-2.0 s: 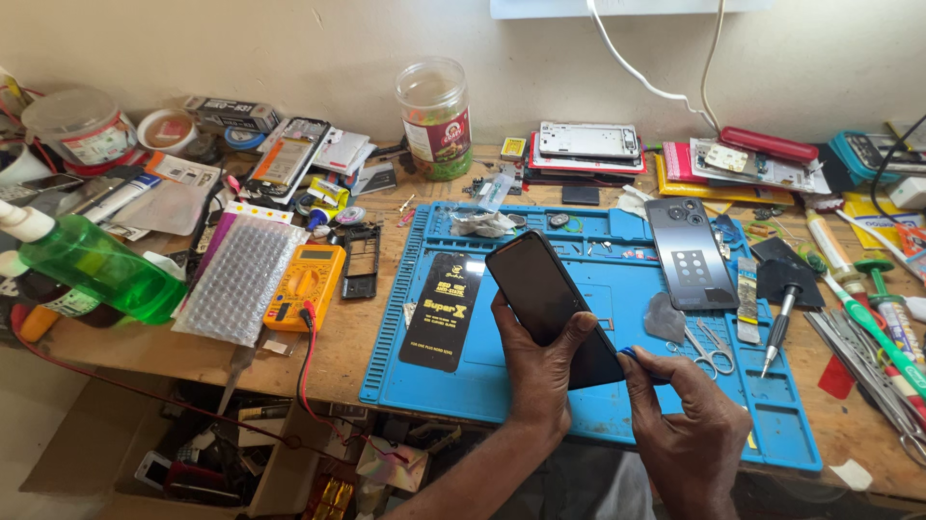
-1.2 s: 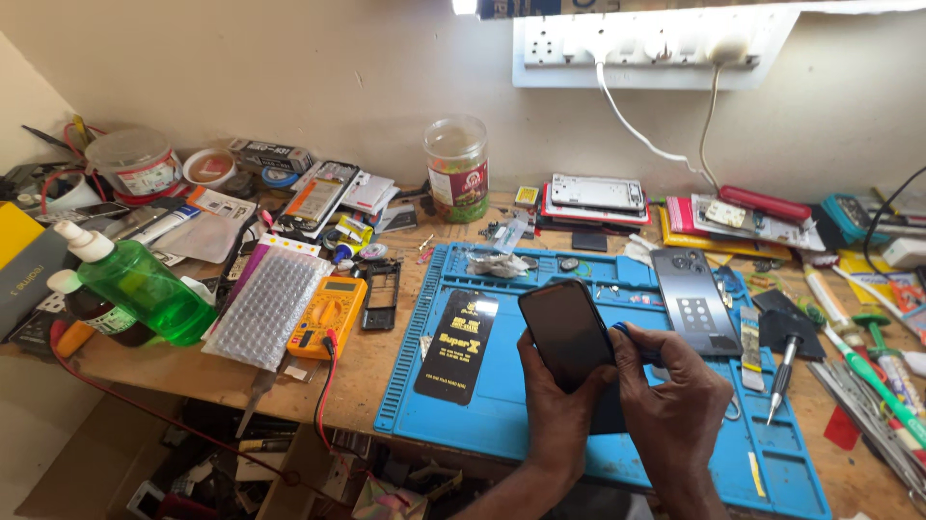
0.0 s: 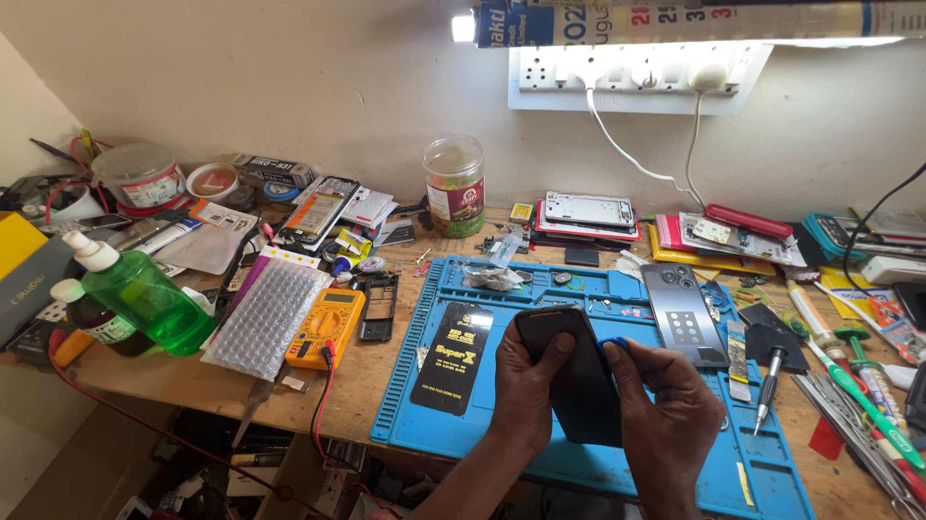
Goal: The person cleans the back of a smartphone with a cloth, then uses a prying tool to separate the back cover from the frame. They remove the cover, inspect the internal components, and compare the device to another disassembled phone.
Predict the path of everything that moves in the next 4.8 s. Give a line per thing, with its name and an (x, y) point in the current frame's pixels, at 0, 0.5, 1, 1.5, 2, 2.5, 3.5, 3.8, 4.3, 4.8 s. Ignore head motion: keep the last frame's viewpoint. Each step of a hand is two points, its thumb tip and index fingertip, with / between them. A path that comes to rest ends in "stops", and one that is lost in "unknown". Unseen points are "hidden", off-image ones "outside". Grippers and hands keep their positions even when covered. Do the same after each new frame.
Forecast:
black smartphone: (570, 373) (574, 375) (583, 379) (614, 383) (616, 384) (620, 383) (629, 389) (630, 385) (586, 380) (561, 394)
blue plastic pry pick: (613, 344) (619, 346) (658, 343) (701, 340) (684, 362) (686, 355) (658, 340) (638, 340) (673, 370) (662, 401)
left hand: (570, 337)/(557, 323) (580, 341)/(563, 326) (598, 359)/(577, 339) (630, 382)/(606, 364) (637, 379)/(612, 359) (641, 378)/(617, 360) (650, 389)/(619, 357) (653, 389)/(616, 360) (629, 400)/(624, 359) (608, 422)/(615, 387)
right hand: (612, 354)/(621, 347) (614, 351)/(628, 344) (622, 341)/(639, 340) (711, 352)/(725, 341) (688, 373)/(701, 361) (685, 372)/(699, 358) (667, 358)/(666, 335) (655, 361)/(650, 334) (670, 381)/(683, 367) (654, 414)/(669, 404)

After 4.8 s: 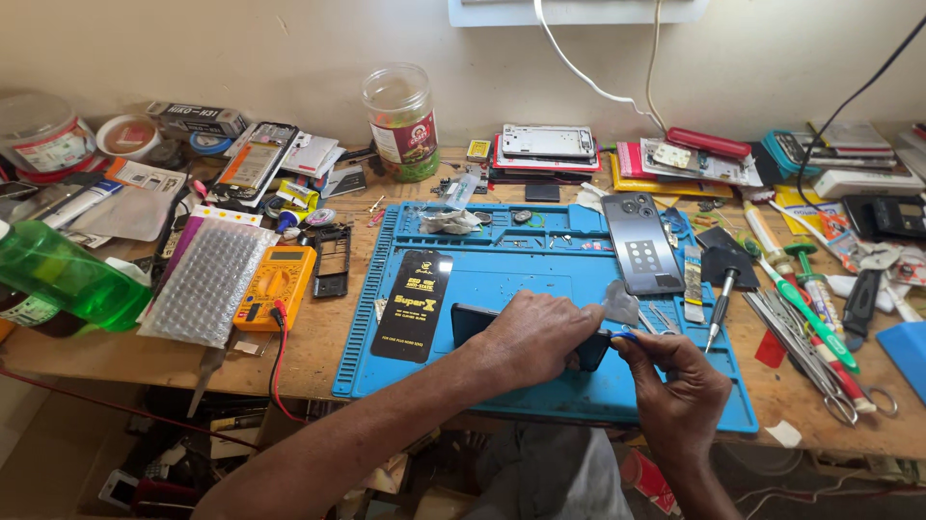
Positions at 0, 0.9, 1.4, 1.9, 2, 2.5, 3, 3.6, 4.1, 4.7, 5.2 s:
black smartphone: (527, 338) (540, 344) (501, 334) (473, 325) (468, 323) (525, 340) (532, 335) (490, 299) (479, 304) (509, 266) (514, 272)
blue plastic pry pick: (624, 335) (583, 337) (490, 325) (450, 315) (444, 312) hidden hidden (648, 330) (648, 330) hidden hidden
left hand: (574, 360)/(580, 326) (513, 348)/(504, 321) (506, 349)/(500, 323) (495, 342)/(488, 324) (493, 341)/(487, 326) (485, 341)/(481, 319) (500, 336)/(498, 315) (424, 296)/(489, 256) (411, 300)/(484, 264) (499, 318)/(490, 239) (529, 316)/(504, 241)
right hand: (618, 349)/(632, 338) (592, 346)/(595, 333) (518, 335)/(518, 328) (477, 326)/(484, 322) (468, 326)/(473, 319) (518, 266)/(504, 244) (602, 375)/(586, 346) (523, 369)/(534, 308) (508, 372)/(517, 310) (536, 288)/(533, 241) (552, 293)/(550, 250)

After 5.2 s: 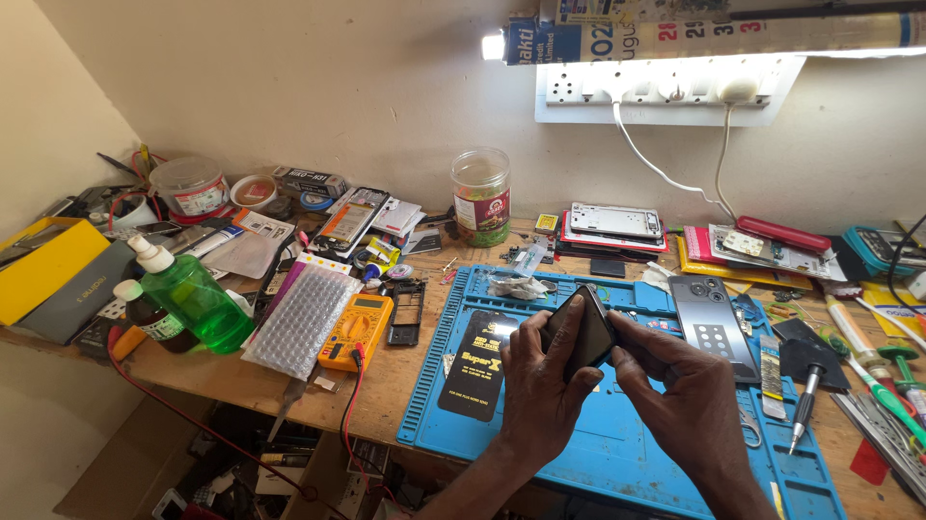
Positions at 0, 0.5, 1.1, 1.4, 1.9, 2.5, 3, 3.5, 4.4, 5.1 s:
black smartphone: (582, 332) (590, 343) (540, 348) (536, 351) (558, 373) (559, 393) (569, 413) (567, 413) (569, 361) (581, 363)
blue plastic pry pick: hidden hidden hidden (701, 391) (721, 402) (707, 410) (614, 373) (592, 350) (610, 353) (635, 368)
left hand: (596, 375)/(573, 303) (610, 388)/(585, 312) (533, 348)/(526, 297) (535, 357)/(539, 310) (505, 338)/(579, 327) (496, 339)/(581, 325) (517, 349)/(594, 356) (516, 350)/(588, 360) (605, 374)/(543, 307) (626, 379)/(555, 319)
right hand: (618, 356)/(616, 315) (625, 366)/(633, 316) (705, 395)/(703, 373) (707, 411)/(716, 390) (721, 415)/(727, 400) (713, 420)/(710, 400) (633, 386)/(633, 363) (609, 366)/(607, 340) (614, 370)/(625, 351) (631, 377)/(648, 371)

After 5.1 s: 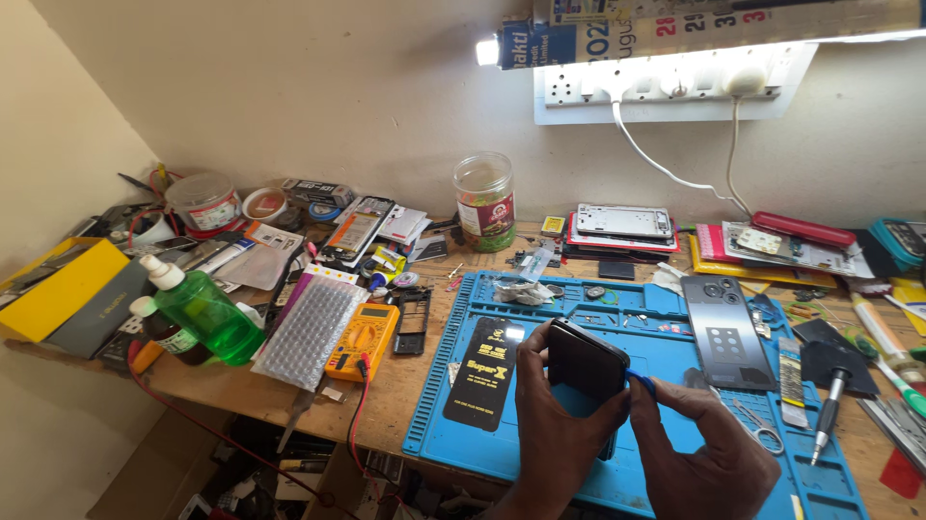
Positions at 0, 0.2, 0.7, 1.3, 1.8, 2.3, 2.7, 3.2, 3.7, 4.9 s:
black smartphone: (586, 376) (594, 373) (594, 377) (595, 383) (564, 388) (547, 400) (546, 402) (547, 400) (548, 400) (540, 397)
blue plastic pry pick: (641, 381) (654, 385) (659, 385) (651, 374) (716, 398) (706, 405) stops
black phone rear frame: hidden hidden hidden hidden (575, 388) (560, 383) (572, 378) (563, 375) (555, 374) (533, 361)
left hand: (633, 393)/(559, 330) (643, 393)/(566, 337) (648, 394)/(558, 343) (648, 398)/(558, 348) (588, 385)/(546, 325) (499, 349)/(544, 311) (488, 340)/(548, 311) (481, 341)/(536, 309) (491, 340)/(516, 305) (480, 353)/(501, 312)
right hand: (639, 389)/(657, 383) (652, 392)/(666, 389) (660, 394)/(677, 392) (655, 381)/(673, 371) (727, 397)/(730, 378) (579, 453)/(607, 393) (578, 442)/(614, 383) (581, 426)/(607, 378) (558, 407)/(562, 365) (527, 375)/(527, 330)

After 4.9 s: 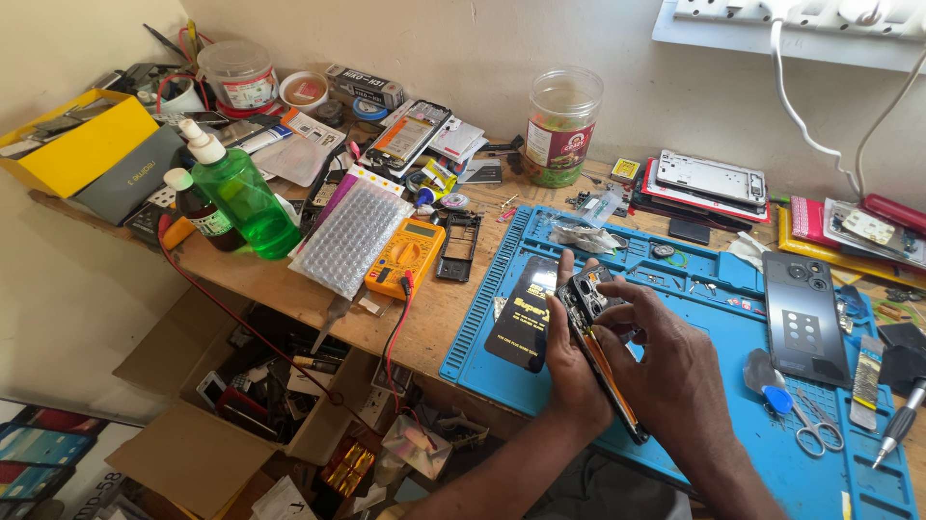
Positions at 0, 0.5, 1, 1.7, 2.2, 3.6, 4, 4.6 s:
black smartphone: (598, 358) (590, 352) (575, 326) (577, 327) (594, 367) (627, 360) (622, 359) (648, 262)
black phone rear frame: (606, 321) (597, 308) (588, 298) (586, 296) (616, 352) (808, 321) stops
left hand: (540, 301)/(565, 260) (531, 312)/(556, 255) (527, 312)/(552, 258) (530, 314)/(551, 259) (520, 302)/(551, 258) (543, 291)/(636, 273) (553, 309)/(654, 313) (609, 201)/(692, 220)
right hand: (595, 335)/(606, 286) (594, 337)/(598, 285) (588, 338)/(586, 295) (585, 335)/(587, 302) (618, 363)/(646, 306) (679, 424)/(666, 397) (670, 423)/(670, 389) (726, 240)/(737, 208)

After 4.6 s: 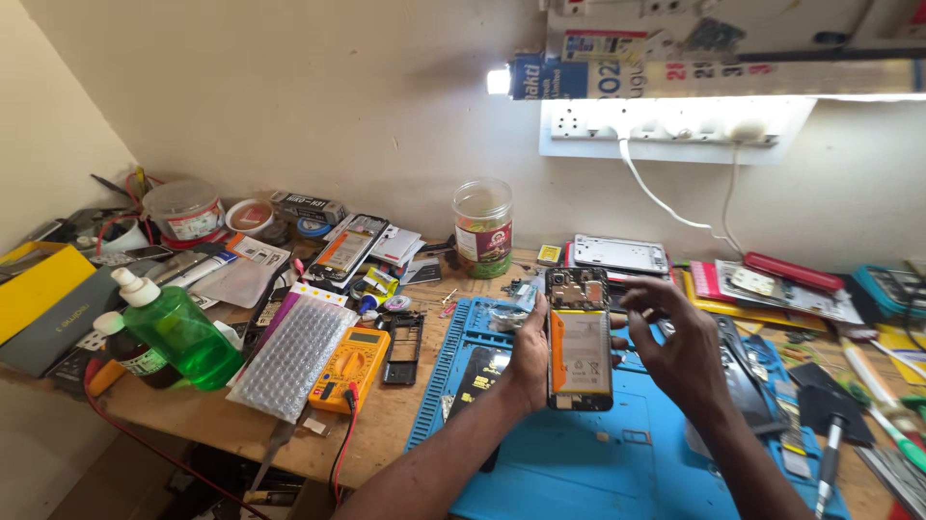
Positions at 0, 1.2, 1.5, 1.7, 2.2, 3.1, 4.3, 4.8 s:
black smartphone: (579, 339) (588, 357) (593, 364) (593, 370) (572, 345) (547, 322) (542, 327) (562, 346)
left hand: (536, 290)/(606, 299) (553, 315)/(604, 326) (561, 323)/(607, 334) (565, 324)/(613, 340) (525, 301)/(593, 309) (492, 291)/(570, 292) (491, 297)/(559, 294) (525, 316)/(582, 320)
right hand: (632, 315)/(633, 288) (612, 346)/(609, 301) (617, 353)/(607, 303) (622, 352)/(610, 300) (614, 336)/(617, 312) (596, 354)/(590, 346) (594, 352)/(600, 337) (573, 373)/(566, 324)

